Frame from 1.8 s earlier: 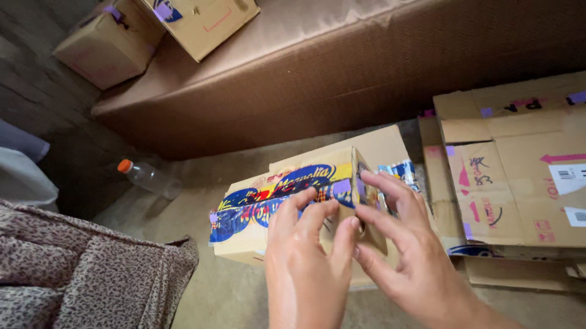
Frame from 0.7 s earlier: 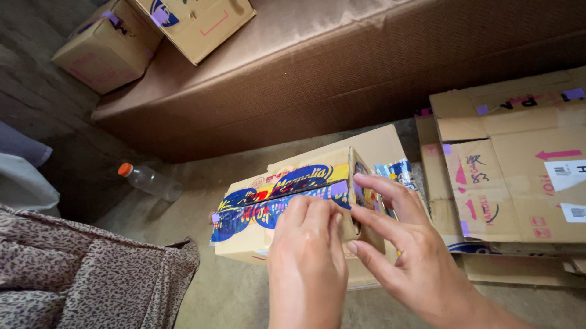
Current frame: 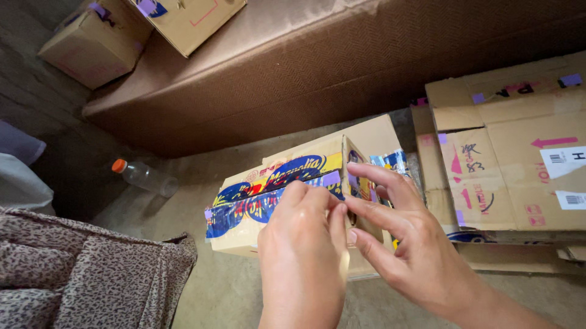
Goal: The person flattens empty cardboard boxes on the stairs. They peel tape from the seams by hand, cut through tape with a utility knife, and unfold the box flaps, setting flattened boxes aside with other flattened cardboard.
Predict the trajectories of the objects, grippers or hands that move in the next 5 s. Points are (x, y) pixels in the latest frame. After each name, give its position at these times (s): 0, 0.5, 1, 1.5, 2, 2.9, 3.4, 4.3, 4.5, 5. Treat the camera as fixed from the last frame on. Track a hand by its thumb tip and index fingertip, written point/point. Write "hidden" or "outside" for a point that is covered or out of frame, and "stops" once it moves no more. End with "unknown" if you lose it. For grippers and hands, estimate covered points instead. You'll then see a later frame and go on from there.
small Magnolia cardboard box: (277, 196) (276, 200) (276, 199) (274, 211) (276, 213) (275, 219) (279, 224) (282, 226) stops
small printed tape scrap with purple patch: (331, 180) (331, 180) (331, 180) (345, 197) (348, 202) (347, 213) (356, 219) (361, 226) (361, 231) (366, 232)
left hand: (344, 209)/(336, 213) (340, 208)/(329, 210) (345, 217)/(331, 206) (343, 212)/(335, 215) (349, 217)/(340, 212) (355, 227)/(338, 220) (347, 221)/(338, 220) (345, 224)/(334, 231) (360, 243)/(341, 239) (353, 237)/(343, 238)
right hand: (354, 237)/(343, 204) (353, 242)/(342, 207) (349, 241)/(347, 212) (370, 211)/(363, 188) (369, 218)/(361, 199) (372, 227)/(363, 215) (370, 227)/(365, 217) (364, 241)/(369, 234) (366, 240)/(372, 234) (374, 238)/(379, 233)

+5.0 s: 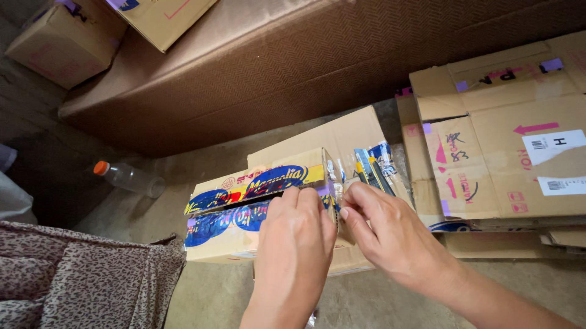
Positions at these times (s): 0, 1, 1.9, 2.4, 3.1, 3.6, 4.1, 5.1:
small Magnolia cardboard box: (259, 206) (253, 203) (263, 206) (263, 205) (267, 213) (261, 211) (271, 214) (261, 216)
yellow and black utility knife: (371, 174) (371, 174) (371, 174) (371, 174) (371, 174) (371, 174) (371, 174) (404, 180)
small printed tape scrap with purple patch: (325, 194) (328, 200) (332, 198) (335, 197) (329, 200) (326, 194) (331, 191) (304, 202)
left hand: (325, 211)/(316, 211) (333, 226)/(321, 215) (323, 205)/(317, 212) (328, 207)/(315, 207) (331, 219)/(320, 222) (309, 206)/(314, 207) (310, 243)/(293, 210) (298, 201)/(294, 190)
right hand: (347, 210)/(353, 206) (338, 216)/(342, 206) (344, 212)/(345, 188) (346, 214)/(349, 188) (349, 217)/(332, 192) (349, 215)/(338, 192) (352, 212)/(344, 177) (413, 205)/(428, 179)

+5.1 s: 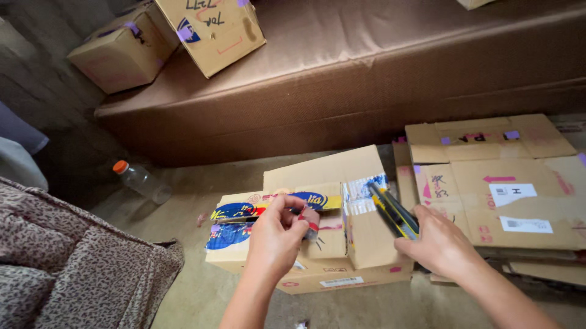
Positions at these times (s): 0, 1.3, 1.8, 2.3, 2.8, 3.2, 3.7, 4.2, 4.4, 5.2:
small Magnolia cardboard box: (275, 227) (282, 230) (285, 234) (284, 234) (287, 231) (279, 221) (279, 221) (279, 221) (279, 221) (269, 222)
yellow and black utility knife: (396, 215) (379, 231) (360, 229) (350, 218) (346, 206) (414, 202) (378, 203) (357, 199) (379, 194) (358, 202)
small printed tape scrap with purple patch: (309, 222) (318, 201) (312, 210) (312, 209) (317, 203) (274, 192) (194, 228) (192, 243) (192, 249) (188, 273)
left hand: (304, 220)/(302, 211) (319, 193)/(316, 195) (321, 192)/(319, 196) (315, 197)/(316, 203) (310, 201)/(312, 208) (265, 195)/(261, 190) (189, 209)/(179, 221) (198, 233)/(190, 222) (216, 208)/(206, 215) (330, 245)/(301, 185)
right hand: (401, 240)/(414, 220) (401, 249)/(378, 210) (386, 245)/(364, 212) (377, 233)/(352, 200) (367, 220)/(354, 186) (432, 213)/(424, 185) (397, 189)/(389, 192) (385, 185)/(376, 185) (401, 182)/(393, 178) (356, 238)/(359, 198)

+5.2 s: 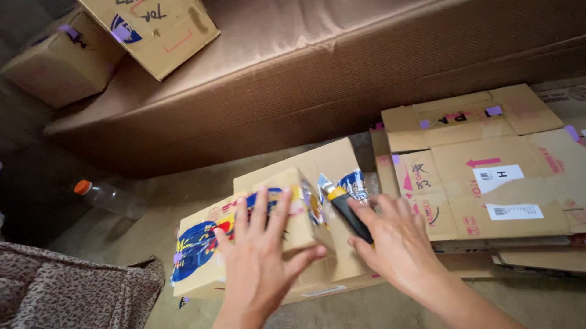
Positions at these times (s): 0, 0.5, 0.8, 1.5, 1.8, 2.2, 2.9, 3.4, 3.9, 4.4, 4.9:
small Magnolia cardboard box: (252, 233) (268, 224) (273, 208) (259, 217) (252, 224) (237, 223) (232, 222) (225, 226) stops
yellow and black utility knife: (348, 212) (276, 263) stops
blue tape strip with purple patch: hidden (260, 198) (260, 198) (266, 179) (263, 172) (245, 168) (240, 167) (240, 166) (238, 171) (243, 162) (244, 160)
left hand: (324, 250)/(285, 186) (265, 265)/(236, 194) (265, 244)/(228, 181) (262, 229)/(248, 162) (257, 223)/(246, 158) (233, 217)/(240, 155) (229, 210)/(239, 154) (230, 212)/(239, 156) (227, 213)/(239, 156) (221, 213)/(235, 157) (223, 211)/(237, 159)
right hand: (352, 236)/(352, 192) (324, 250)/(316, 212) (332, 252)/(327, 203) (283, 217)/(272, 195) (267, 213)/(267, 198) (272, 206)/(246, 198) (250, 196)/(238, 186) (245, 203)/(237, 196) (241, 182)/(234, 173) (247, 169)/(248, 162) (243, 142)/(247, 138)

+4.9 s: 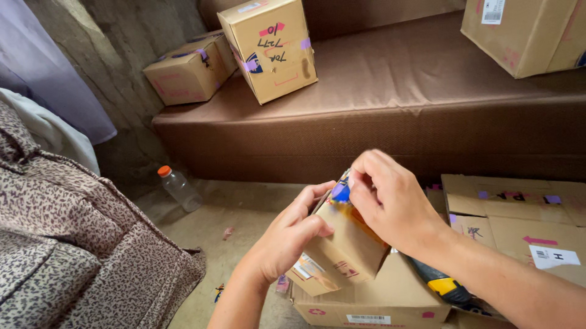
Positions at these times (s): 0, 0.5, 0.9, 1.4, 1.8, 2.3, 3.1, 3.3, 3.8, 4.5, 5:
small Magnolia cardboard box: (339, 241) (334, 242) (334, 246) (332, 243) (332, 239) (330, 236) (314, 221) (322, 203) (358, 194) stops
blue tape strip with purple patch: (341, 191) (327, 191) (326, 191) (331, 179) (341, 165) (353, 158) (396, 163) (395, 163) (374, 167) (261, 220) (268, 241)
left hand: (326, 228)/(338, 189) (322, 222)/(331, 189) (324, 199)/(330, 191) (318, 202)/(324, 191) (312, 203)/(321, 191) (310, 203)/(320, 191) (284, 192)/(295, 180) (268, 179)/(283, 169) (312, 185)/(297, 165) (257, 224)/(244, 213) (292, 278)/(287, 259)
right hand: (358, 177)/(363, 175) (334, 200)/(335, 193) (336, 190)/(341, 188) (339, 174)/(344, 180) (350, 158)/(350, 164) (367, 149)/(363, 156) (414, 163)/(407, 163) (417, 162)/(408, 165) (393, 161)/(385, 164) (308, 216)/(297, 213) (307, 235)/(298, 233)

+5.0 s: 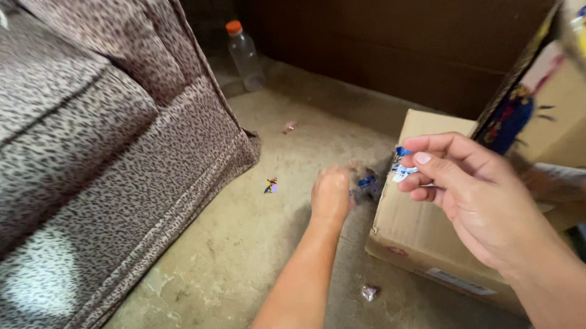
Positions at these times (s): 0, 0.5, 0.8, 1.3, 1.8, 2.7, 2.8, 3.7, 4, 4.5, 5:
blue tape strip with purple patch: (341, 147) (335, 166) (362, 168) (332, 170) (301, 172) (291, 180) (290, 177) (287, 161) (287, 166) (272, 146) hidden
crumpled wad of tape scraps: (364, 185) (364, 185) (357, 189) (346, 197) hidden hidden hidden (285, 180) (279, 185) (288, 161) hidden
left hand: (348, 194)/(349, 174) (333, 167)/(330, 162) (375, 185)/(379, 181) (342, 187)/(344, 186) (292, 177)/(289, 173) (280, 159)/(268, 142) (281, 157)/(266, 137) (279, 162)/(274, 153) (279, 160)/(275, 156) (269, 153)/(256, 157) (333, 90)/(317, 70)
right hand: (426, 156)/(408, 150) (425, 163)/(406, 153) (436, 162)/(416, 150) (382, 229)/(374, 201) (378, 240)/(375, 202) (372, 238)/(369, 200) (372, 238)/(369, 200) (370, 236)/(367, 200) (368, 235)/(367, 199) (390, 246)/(382, 207) outside

